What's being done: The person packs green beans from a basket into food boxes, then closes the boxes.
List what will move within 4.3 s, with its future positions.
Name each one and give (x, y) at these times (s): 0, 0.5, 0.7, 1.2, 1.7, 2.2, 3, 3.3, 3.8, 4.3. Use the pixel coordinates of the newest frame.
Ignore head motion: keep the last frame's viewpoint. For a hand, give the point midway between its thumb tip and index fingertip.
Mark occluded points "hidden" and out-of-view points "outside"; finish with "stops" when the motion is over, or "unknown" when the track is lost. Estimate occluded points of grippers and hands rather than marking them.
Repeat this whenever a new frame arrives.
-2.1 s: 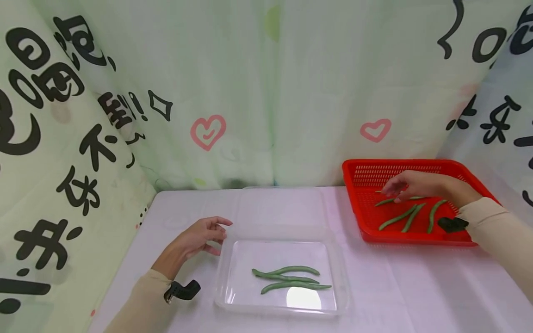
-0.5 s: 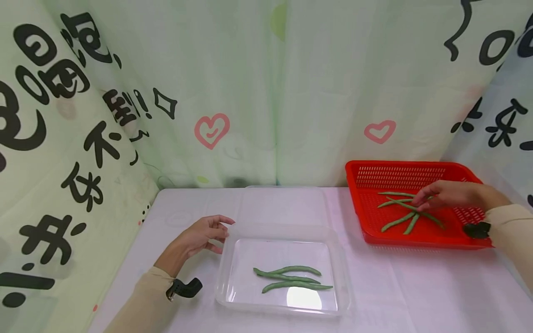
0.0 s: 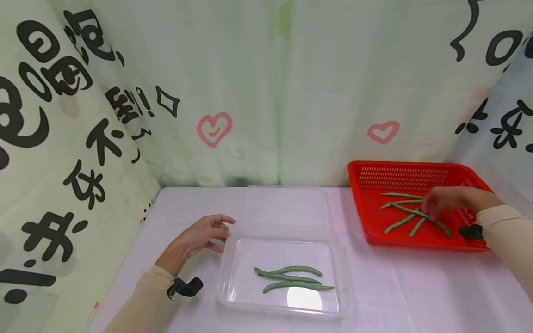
green bean: (418, 211) (417, 211) (414, 202) (404, 190) (391, 186) (371, 188) (335, 203) (325, 210) (308, 231) (299, 250)

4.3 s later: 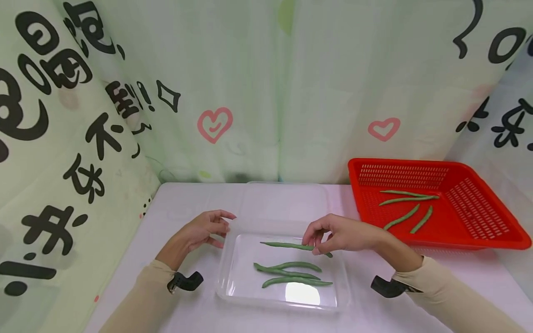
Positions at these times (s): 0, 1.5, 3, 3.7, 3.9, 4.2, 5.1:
green bean: (298, 246) (291, 278) stops
green bean: (403, 218) (403, 218) (403, 218) (398, 214) (397, 213) (395, 214) (398, 204)
right hand: (315, 247) (356, 210) (412, 203) (416, 213) (415, 214) (417, 214) (424, 210)

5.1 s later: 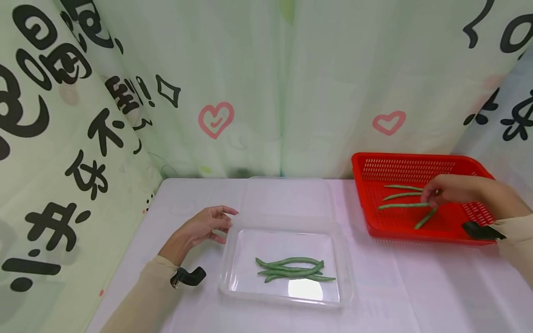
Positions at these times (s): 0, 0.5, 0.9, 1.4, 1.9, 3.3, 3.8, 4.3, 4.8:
green bean: (404, 205) (397, 192) (388, 189) (362, 198) (342, 209) (287, 246) (281, 249) (283, 245) (283, 245)
right hand: (429, 206) (424, 197) (413, 195) (388, 203) (368, 211) (315, 243) (314, 244) (328, 236) (352, 218)

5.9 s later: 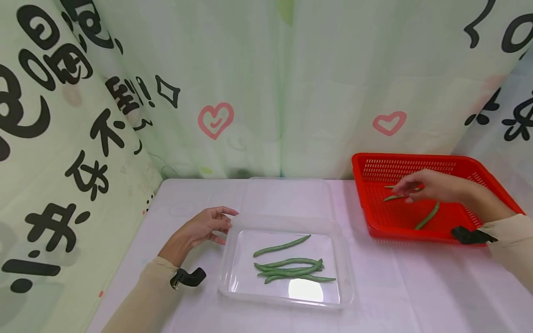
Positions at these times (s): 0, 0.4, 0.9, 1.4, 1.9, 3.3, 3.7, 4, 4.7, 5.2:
short green bean: (431, 216) (431, 216) (431, 216) (428, 218) (404, 202) (402, 199) (397, 193) (395, 187) (379, 182) (358, 193)
right hand: (403, 197) (414, 199) (427, 206) (432, 213) (424, 201) (418, 200) (416, 195) (415, 190) (401, 189) (381, 200)

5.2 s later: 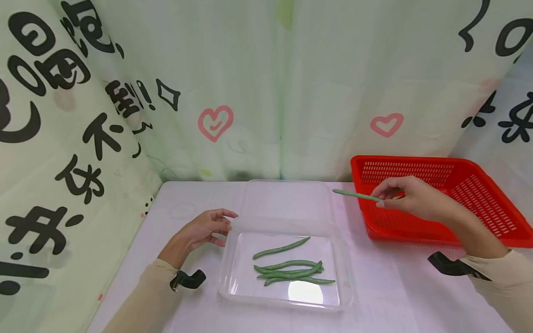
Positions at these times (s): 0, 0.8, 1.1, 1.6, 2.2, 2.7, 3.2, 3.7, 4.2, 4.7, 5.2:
short green bean: (357, 195) (313, 221) (302, 233) (291, 247) (293, 256) stops
right hand: (380, 202) (338, 225) (327, 235) (316, 248) (322, 233) (358, 204) (387, 191) (397, 190) (411, 191) (418, 197) (424, 204)

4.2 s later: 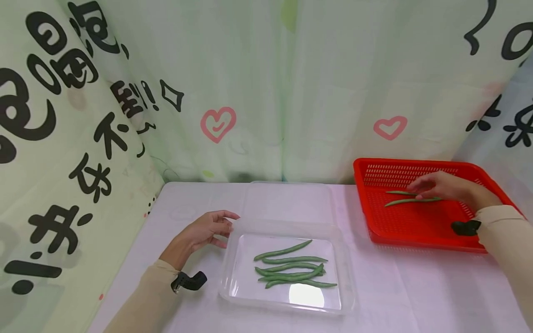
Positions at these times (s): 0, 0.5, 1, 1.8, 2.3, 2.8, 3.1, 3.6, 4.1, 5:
green bean: (412, 201) (413, 200) (414, 208) (403, 196) (398, 193) (402, 191) (395, 194) (366, 206) (338, 218) (302, 256)
right hand: (414, 194) (421, 200) (428, 208) (414, 200) (413, 195) (418, 194) (411, 197) (385, 207) (358, 219) (316, 246)

